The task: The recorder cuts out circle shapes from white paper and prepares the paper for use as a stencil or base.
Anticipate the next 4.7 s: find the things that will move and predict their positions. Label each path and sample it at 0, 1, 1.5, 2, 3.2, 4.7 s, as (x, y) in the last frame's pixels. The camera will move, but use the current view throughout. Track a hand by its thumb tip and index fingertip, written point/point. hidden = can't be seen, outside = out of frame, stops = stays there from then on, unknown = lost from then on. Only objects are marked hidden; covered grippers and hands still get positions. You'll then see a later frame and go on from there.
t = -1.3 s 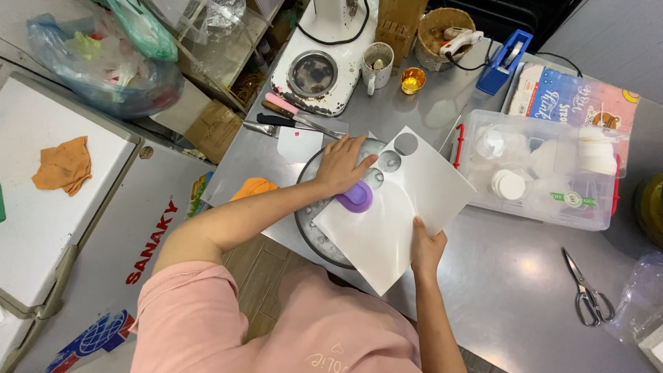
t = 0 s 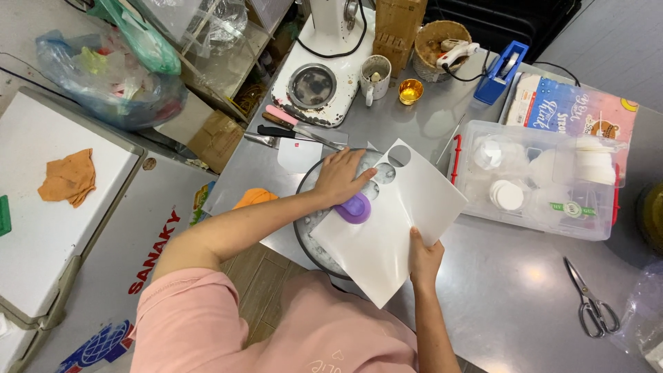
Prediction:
white paper sheet with circular holes: (390, 222) (391, 222) (405, 213) (406, 212) (426, 217) (424, 240)
purple circle paper punch: (351, 205) (355, 204) (353, 207) (352, 207) (350, 208) (353, 224)
left hand: (373, 172)/(360, 151) (370, 178)/(369, 153) (371, 178)/(368, 152) (371, 179)/(367, 154) (360, 179)/(354, 166) (364, 198)/(349, 178)
right hand: (415, 229)/(413, 229) (417, 229)/(415, 232) (425, 224)/(424, 223) (426, 223)/(423, 223) (446, 228)/(444, 228) (429, 263)/(430, 257)

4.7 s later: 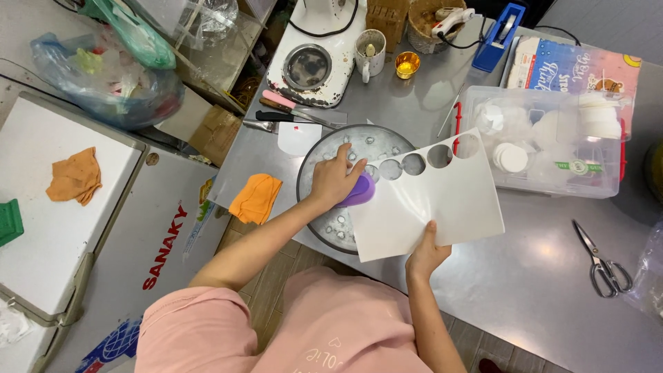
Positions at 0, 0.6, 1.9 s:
right hand: (433, 222)/(434, 217) (435, 228)/(436, 222) (446, 227)/(445, 222)

